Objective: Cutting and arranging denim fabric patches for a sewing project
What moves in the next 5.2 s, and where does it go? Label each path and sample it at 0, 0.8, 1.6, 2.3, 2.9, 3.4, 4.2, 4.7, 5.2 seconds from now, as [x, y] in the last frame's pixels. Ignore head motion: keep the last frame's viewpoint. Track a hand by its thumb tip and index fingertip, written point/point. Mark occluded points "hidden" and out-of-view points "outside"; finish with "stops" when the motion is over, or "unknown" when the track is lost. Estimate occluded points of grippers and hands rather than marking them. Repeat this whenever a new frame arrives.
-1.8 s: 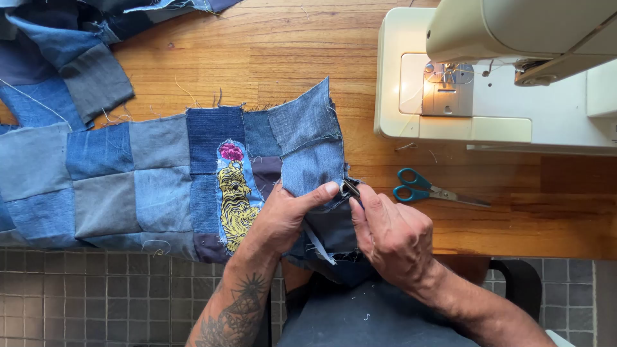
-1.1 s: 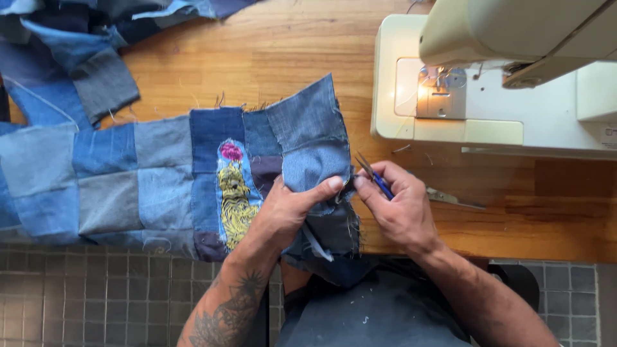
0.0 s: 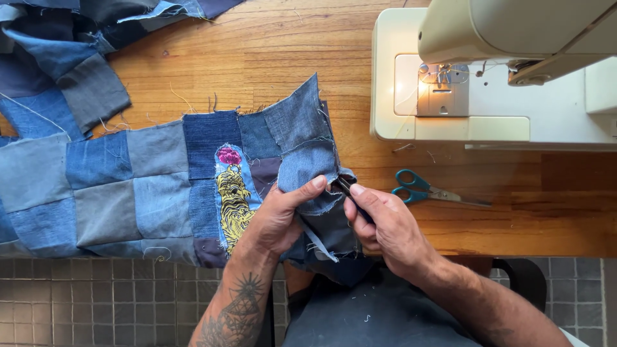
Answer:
denim patchwork panel with tiger patch: [188, 191] [185, 194] [185, 195] [180, 203] [192, 192] stops
blue-handled thread snips: [353, 197] [353, 190] [352, 192] [371, 179] [384, 182] [352, 178] [351, 174] stops
left hand: [323, 182]/[322, 172] [328, 182]/[326, 171] [329, 182]/[328, 172] [287, 168]/[327, 175] [334, 161]/[333, 160] [332, 157]/[331, 154] [326, 159]/[325, 154] [320, 160]/[322, 153] [320, 161]/[321, 153]
right hand: [355, 186]/[345, 215] [357, 183]/[349, 211] [359, 186]/[350, 215] [349, 185]/[347, 185] [364, 181]/[363, 174] [342, 183]/[361, 188] [340, 177]/[360, 191] stops

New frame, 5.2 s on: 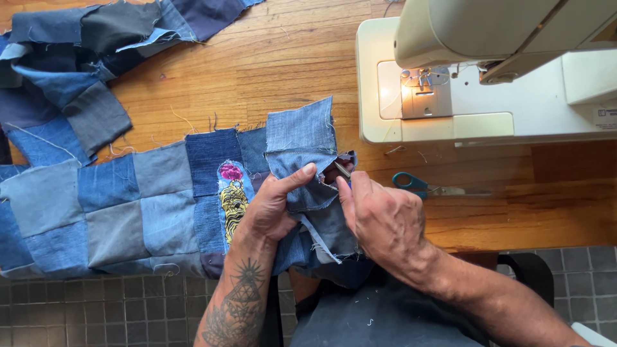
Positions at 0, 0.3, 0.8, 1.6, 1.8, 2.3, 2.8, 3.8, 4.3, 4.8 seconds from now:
denim patchwork panel with tiger patch: [193, 204] [193, 204] [188, 206] [195, 205] [195, 203] [198, 201] [199, 201] [197, 203] [198, 209] [205, 220]
blue-handled thread snips: [345, 174] [344, 173] [357, 177] [383, 168] [370, 172] [339, 184] [340, 179] [370, 181] [376, 189] [388, 189]
left hand: [317, 167]/[319, 160] [317, 169]/[319, 161] [338, 170]/[316, 154] [312, 155]/[343, 157] [303, 151]/[338, 150] [301, 153]/[338, 148] [306, 155]/[339, 148] [301, 167]/[339, 154] [335, 209]/[341, 206] [370, 217]/[284, 162]
right hand: [337, 180]/[358, 195] [335, 177]/[358, 191] [346, 182]/[344, 186] [362, 158]/[359, 164] [365, 171]/[343, 203] [340, 163]/[329, 199] [337, 159]/[330, 193] [346, 172]/[346, 186] [352, 199]/[344, 192] [370, 192]/[372, 201]

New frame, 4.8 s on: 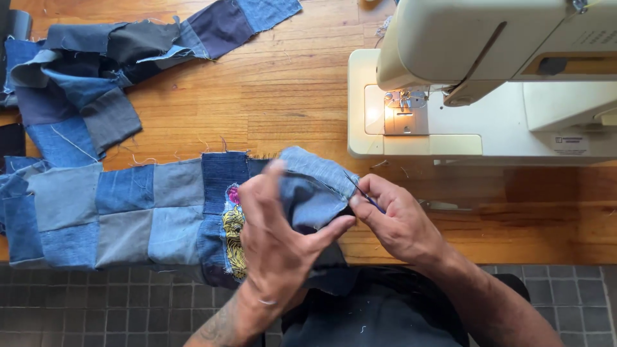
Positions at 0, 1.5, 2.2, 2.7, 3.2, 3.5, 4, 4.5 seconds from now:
denim patchwork panel with tiger patch: [201, 212] [227, 216] [226, 216] [238, 223] [330, 238] [327, 245] [330, 235] [331, 235]
blue-handled thread snips: [367, 198] [364, 214] [353, 204] [384, 206] [403, 191] [386, 193] [365, 226] [357, 223]
left hand: [349, 219]/[275, 164] [329, 208]/[329, 218] [331, 208]/[330, 218] [339, 209]/[335, 208] [347, 203]/[344, 211] [342, 213]/[338, 224] [330, 202]/[330, 218] [331, 205]/[329, 221]
right hand: [352, 199]/[354, 208] [371, 223]/[359, 205] [365, 213]/[352, 199] [354, 216]/[361, 217] [380, 195]/[380, 198] [361, 199]/[361, 203] [378, 229]/[376, 266] [365, 224]/[372, 259]

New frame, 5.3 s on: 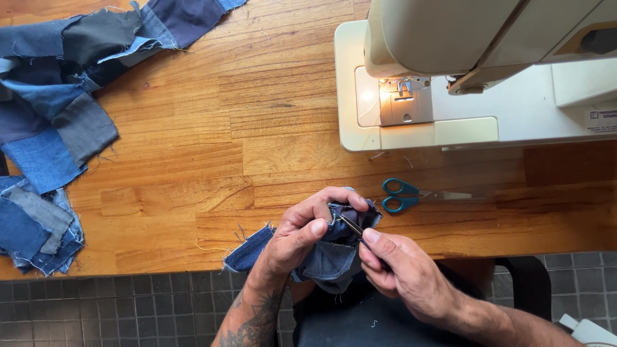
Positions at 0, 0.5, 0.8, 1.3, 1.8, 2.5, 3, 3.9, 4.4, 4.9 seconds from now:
denim patchwork panel with tiger patch: [326, 253] [325, 253] [319, 256] [328, 253] [328, 265] [321, 261] [327, 261] [322, 236] [306, 242] [256, 176]
blue-handled thread snips: [357, 229] [355, 226] [397, 251] [406, 190] [400, 190] [360, 233] [362, 230] [369, 236] [395, 225] [393, 226]
left hand: [322, 226]/[322, 238] [323, 228]/[323, 240] [316, 229]/[318, 241] [324, 231]/[323, 237] [361, 238]/[348, 241] [330, 225]/[325, 234] [339, 231]/[330, 234] [289, 204]/[310, 168] [221, 294]/[221, 281] outside/[99, 9]
right hand: [368, 231]/[376, 270] [364, 231]/[376, 267] [372, 254]/[379, 263] [374, 197]/[373, 196] [370, 192]/[367, 205] [370, 238]/[376, 274] [371, 235]/[376, 271] [347, 238]/[357, 222] [361, 226]/[362, 222] [434, 178]/[442, 176]

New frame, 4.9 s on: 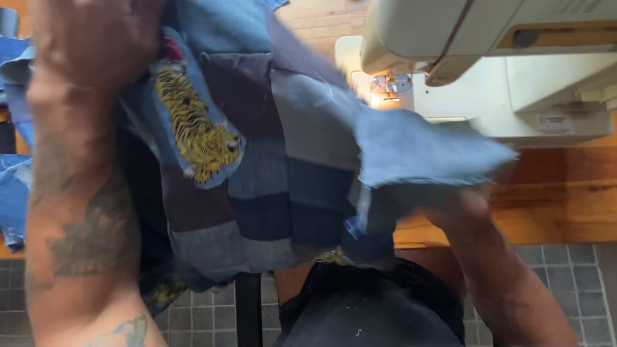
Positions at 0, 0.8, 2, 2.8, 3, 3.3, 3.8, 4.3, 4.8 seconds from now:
denim patchwork panel with tiger patch: [260, 154] [232, 178] [195, 197] [206, 201] [216, 191] [221, 194] [224, 207] [220, 208] [216, 211]
blue-handled thread snips: [378, 211] [375, 211] [339, 191] [360, 211] [377, 215] [404, 221] [401, 274] [365, 233] [334, 233]
left hand: outside/[148, 3] [311, 192]/[290, 155] [239, 218]/[235, 202] [256, 228]/[198, 226] [348, 281]/[364, 278] [327, 291]/[337, 287] [327, 249]/[319, 220] [329, 238]/[307, 217] [334, 251]/[315, 221]
right hand: [413, 170]/[421, 166] [379, 216]/[367, 204] [316, 191]/[308, 188] [337, 206]/[332, 206] [375, 198]/[361, 229] [382, 235]/[378, 237] [376, 284]/[382, 288] [367, 247]/[358, 224] [347, 227]/[337, 217]

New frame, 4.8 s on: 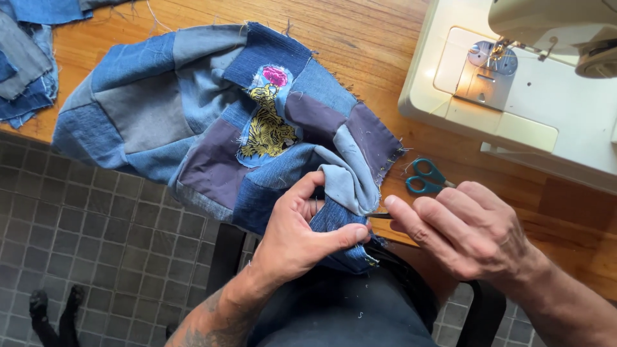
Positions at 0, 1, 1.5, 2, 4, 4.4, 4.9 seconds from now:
denim patchwork panel with tiger patch: [241, 143] [234, 143] [236, 146] [275, 127] [503, 251] [373, 203] [379, 221]
blue-handled thread snips: [382, 215] [374, 216] [402, 228] [408, 307] hidden [383, 220] [481, 269]
left hand: [368, 234]/[352, 193] [363, 236]/[350, 194] [354, 228]/[347, 184] [314, 246]/[314, 186] [407, 74]/[379, 80] [301, 111]/[296, 94] [281, 135]/[275, 134]
right hand: [399, 213]/[392, 198] [402, 215]/[383, 196] [410, 229]/[409, 201] [397, 298]/[380, 293] outside [408, 222]/[381, 184] [487, 258]/[482, 237]

